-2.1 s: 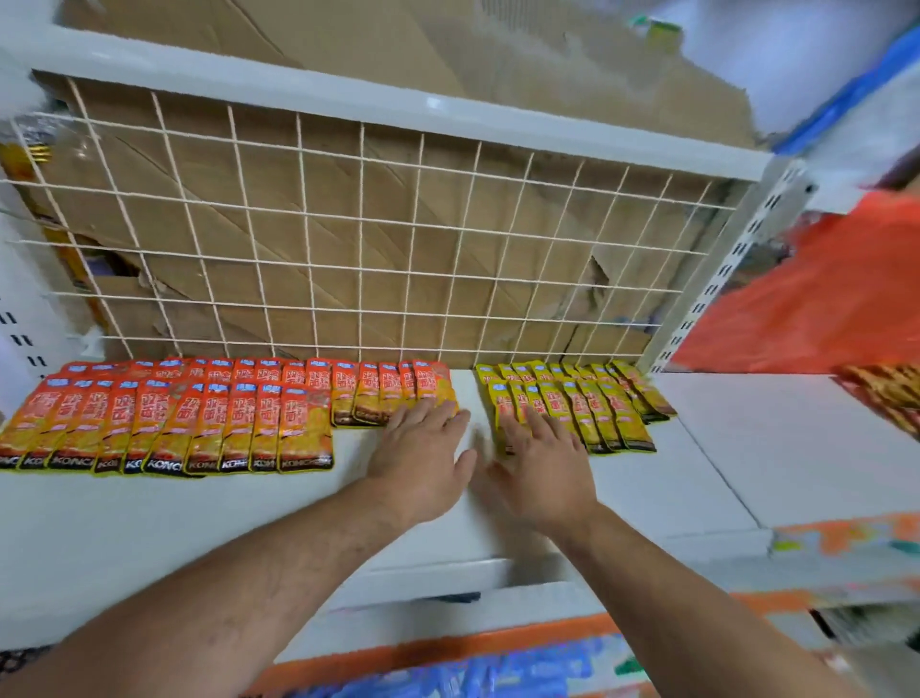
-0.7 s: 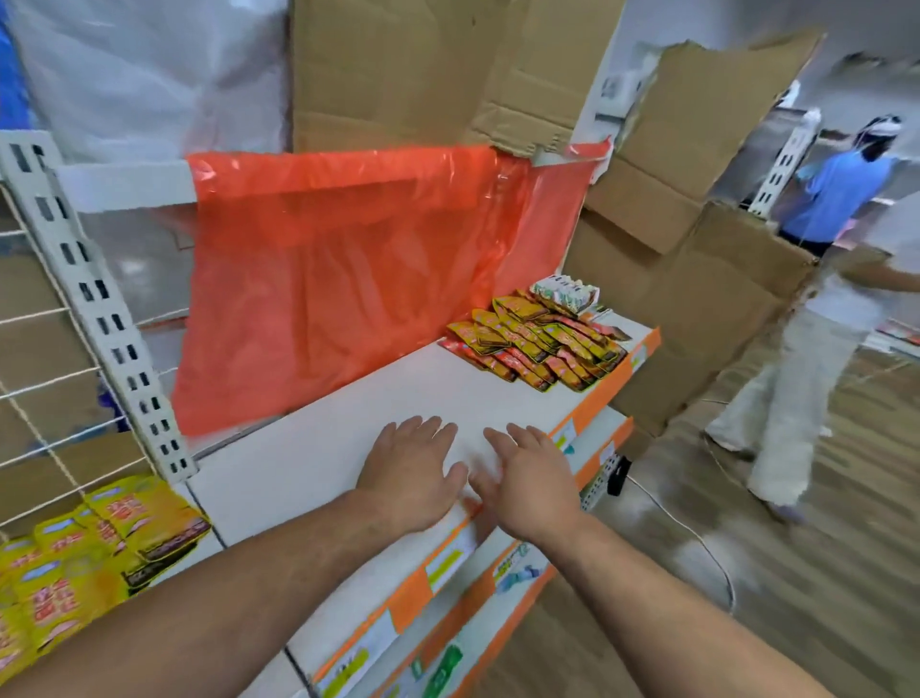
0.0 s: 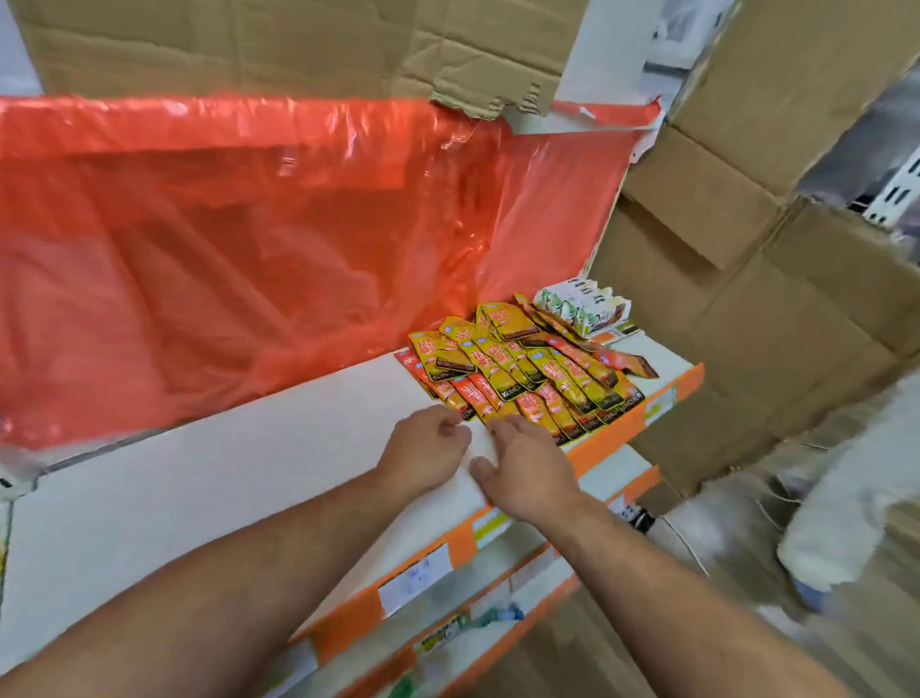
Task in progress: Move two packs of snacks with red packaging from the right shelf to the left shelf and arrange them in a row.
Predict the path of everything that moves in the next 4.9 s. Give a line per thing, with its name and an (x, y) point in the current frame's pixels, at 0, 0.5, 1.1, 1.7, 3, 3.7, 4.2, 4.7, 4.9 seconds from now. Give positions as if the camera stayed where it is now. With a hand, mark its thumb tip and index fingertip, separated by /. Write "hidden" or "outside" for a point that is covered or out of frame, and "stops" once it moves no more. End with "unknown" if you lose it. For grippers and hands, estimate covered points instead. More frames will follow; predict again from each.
red snack pack: (450, 396) (476, 394) (435, 405) (331, 474) outside hidden hidden outside outside
red snack pack: (473, 396) (493, 400) (467, 415) (377, 458) outside outside outside outside outside
left hand: (462, 432)/(464, 426) (482, 418)/(491, 411) (461, 428)/(460, 434) (348, 469)/(354, 464) outside unknown
right hand: (471, 460)/(491, 421) (490, 445)/(499, 416) (481, 439)/(469, 421) (358, 479)/(368, 456) outside outside outside outside outside

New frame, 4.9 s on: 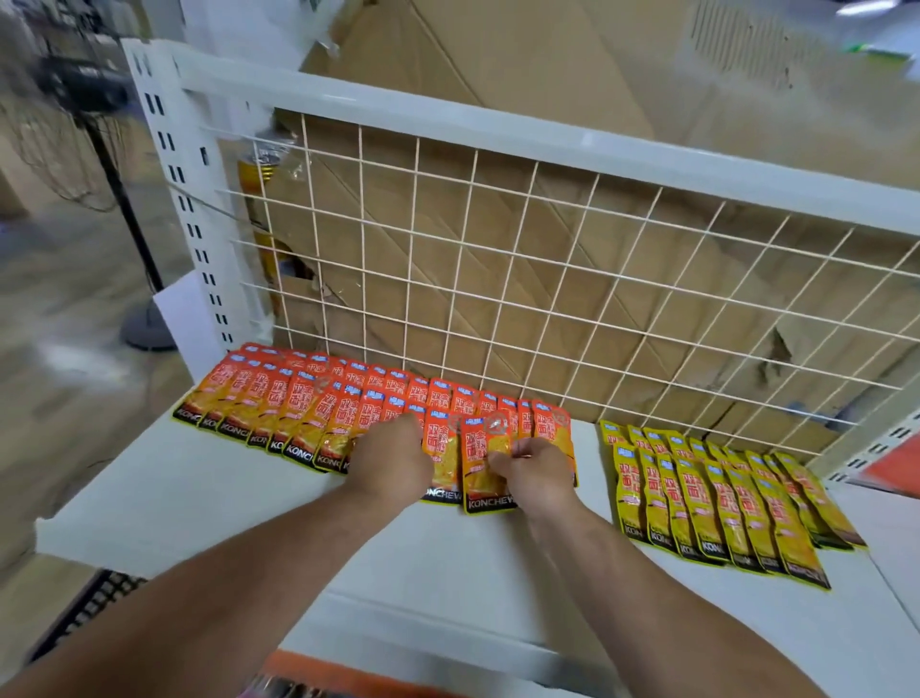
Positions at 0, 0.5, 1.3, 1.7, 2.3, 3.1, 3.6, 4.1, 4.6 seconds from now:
left hand: (420, 450)/(417, 436) (429, 430)/(419, 410) (471, 462)/(468, 434) (600, 510)/(595, 467) outside outside outside outside outside
right hand: (489, 456)/(508, 457) (483, 440)/(501, 446) (496, 446)/(512, 451) (612, 520)/(639, 468) outside outside outside outside outside

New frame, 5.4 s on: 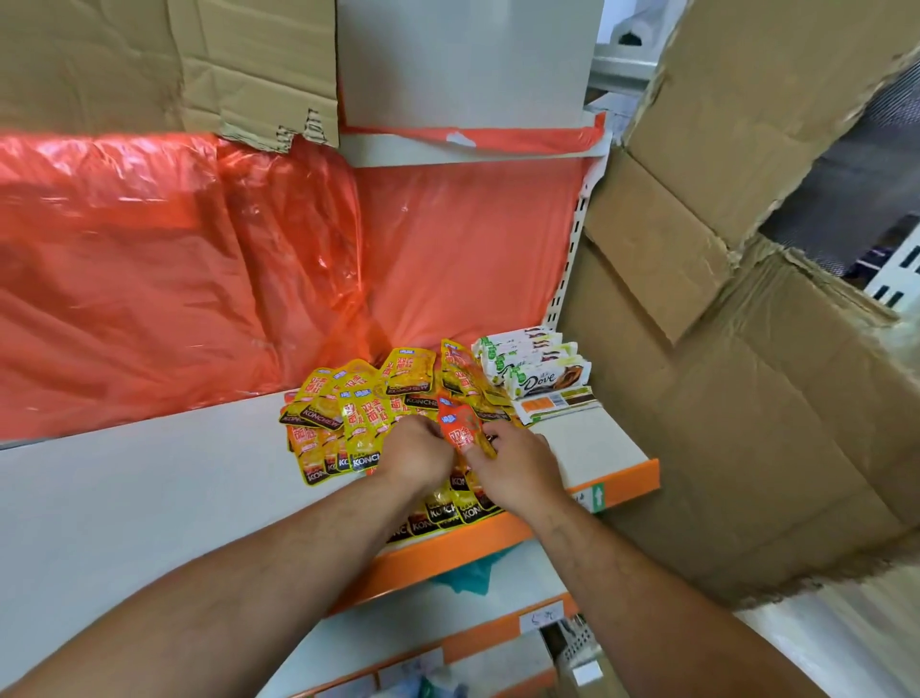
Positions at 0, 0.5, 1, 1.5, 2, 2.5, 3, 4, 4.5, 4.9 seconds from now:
red snack pack: (447, 419) (383, 434) (178, 499) outside outside outside outside outside outside outside
red snack pack: (466, 429) (424, 443) (249, 481) outside outside outside outside outside outside outside
left hand: (451, 448)/(454, 448) (383, 452)/(377, 445) (168, 523)/(157, 518) outside outside outside outside outside outside outside
right hand: (461, 440)/(481, 424) (408, 429)/(437, 417) (225, 487)/(248, 467) outside outside outside outside outside outside outside

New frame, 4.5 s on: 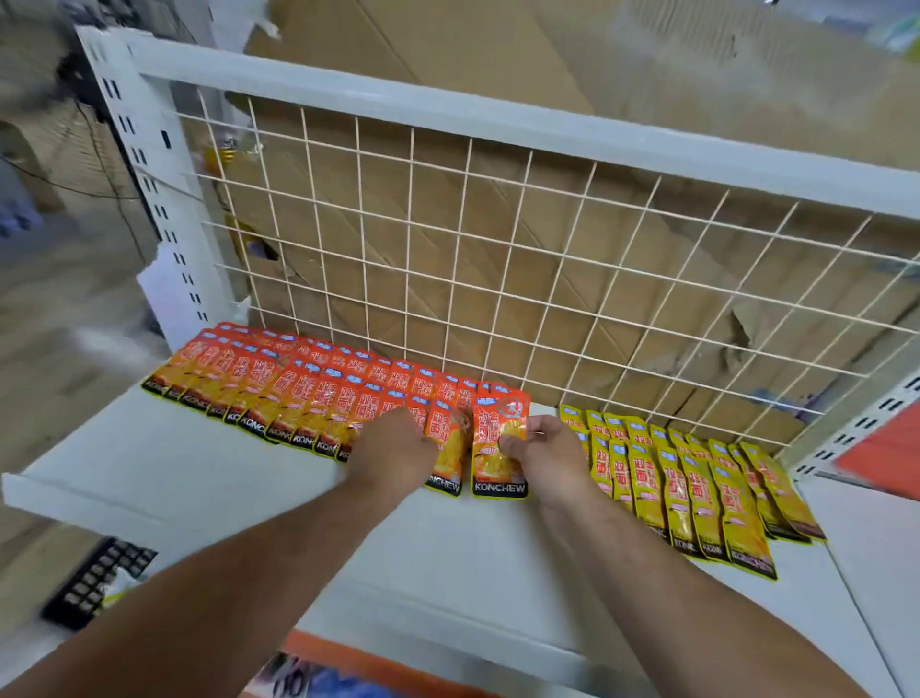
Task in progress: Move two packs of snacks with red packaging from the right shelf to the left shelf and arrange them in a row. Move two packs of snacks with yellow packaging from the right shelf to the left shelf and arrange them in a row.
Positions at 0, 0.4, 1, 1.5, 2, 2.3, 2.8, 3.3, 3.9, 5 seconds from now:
red snack pack: (447, 446) (447, 447) (439, 447) (438, 443) (469, 444) (434, 449) stops
red snack pack: (500, 446) (498, 452) (472, 455) (468, 454) (489, 462) (466, 453) stops
left hand: (423, 438)/(417, 442) (432, 437)/(413, 449) (424, 417)/(416, 408) (423, 437)/(416, 423) (461, 470)/(460, 442) (528, 521)/(528, 494) outside/(761, 603) outside outside outside
right hand: (501, 444)/(510, 436) (495, 446)/(505, 439) (473, 440)/(492, 437) (472, 439)/(498, 439) (498, 451)/(514, 449) (544, 535)/(572, 507) outside outside outside outside

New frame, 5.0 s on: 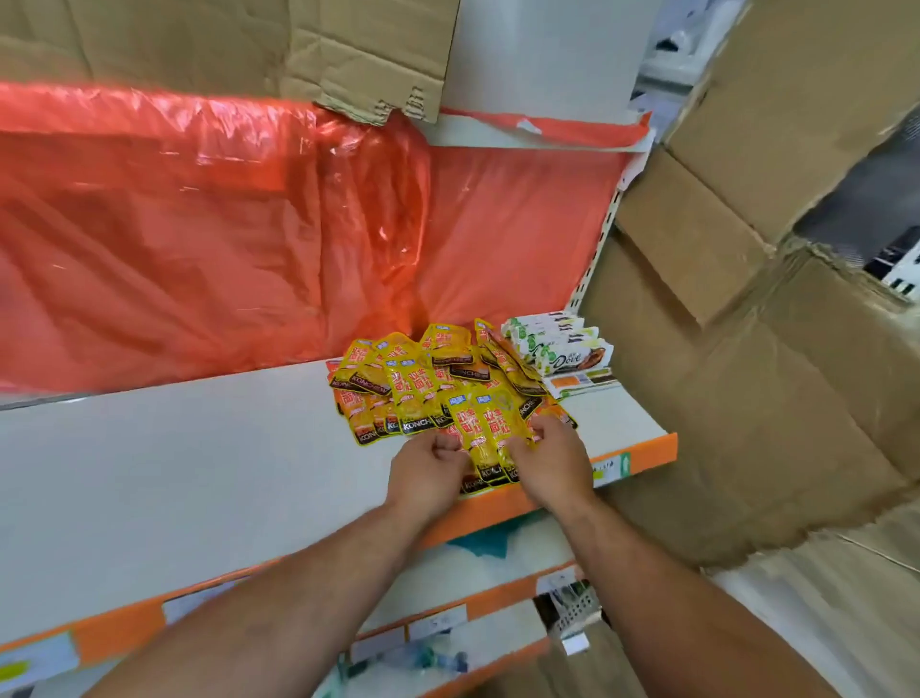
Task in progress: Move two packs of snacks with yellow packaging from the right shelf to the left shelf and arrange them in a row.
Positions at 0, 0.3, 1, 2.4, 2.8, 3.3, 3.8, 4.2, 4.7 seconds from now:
yellow snack pack: (469, 429) (466, 428) (460, 437) outside outside outside outside outside outside
yellow snack pack: (502, 427) (494, 432) (489, 433) outside outside outside outside outside outside
left hand: (461, 455)/(461, 450) (481, 457)/(464, 450) (464, 454)/(456, 452) outside outside outside outside outside outside
right hand: (507, 439)/(529, 425) (490, 443)/(520, 432) (488, 439)/(525, 450) outside outside outside outside outside outside

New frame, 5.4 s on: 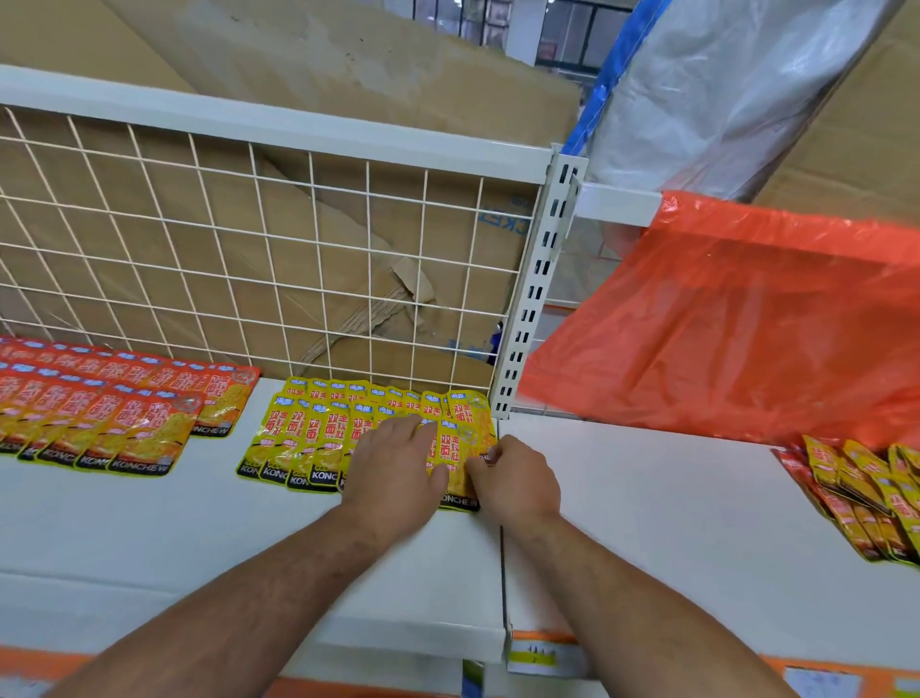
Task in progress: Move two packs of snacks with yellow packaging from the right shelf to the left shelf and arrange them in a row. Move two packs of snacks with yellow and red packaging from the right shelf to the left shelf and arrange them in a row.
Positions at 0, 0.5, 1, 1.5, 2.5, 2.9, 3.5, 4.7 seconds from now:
yellow snack pack: hidden hidden hidden hidden outside outside outside (847, 644)
left hand: (442, 467)/(430, 433) (541, 502)/(540, 452) (766, 614)/(735, 539) outside outside outside outside (818, 680)/(855, 668)
right hand: (479, 460)/(489, 465) (561, 525)/(586, 480) (794, 635)/(808, 573) outside outside outside outside outside/(919, 646)

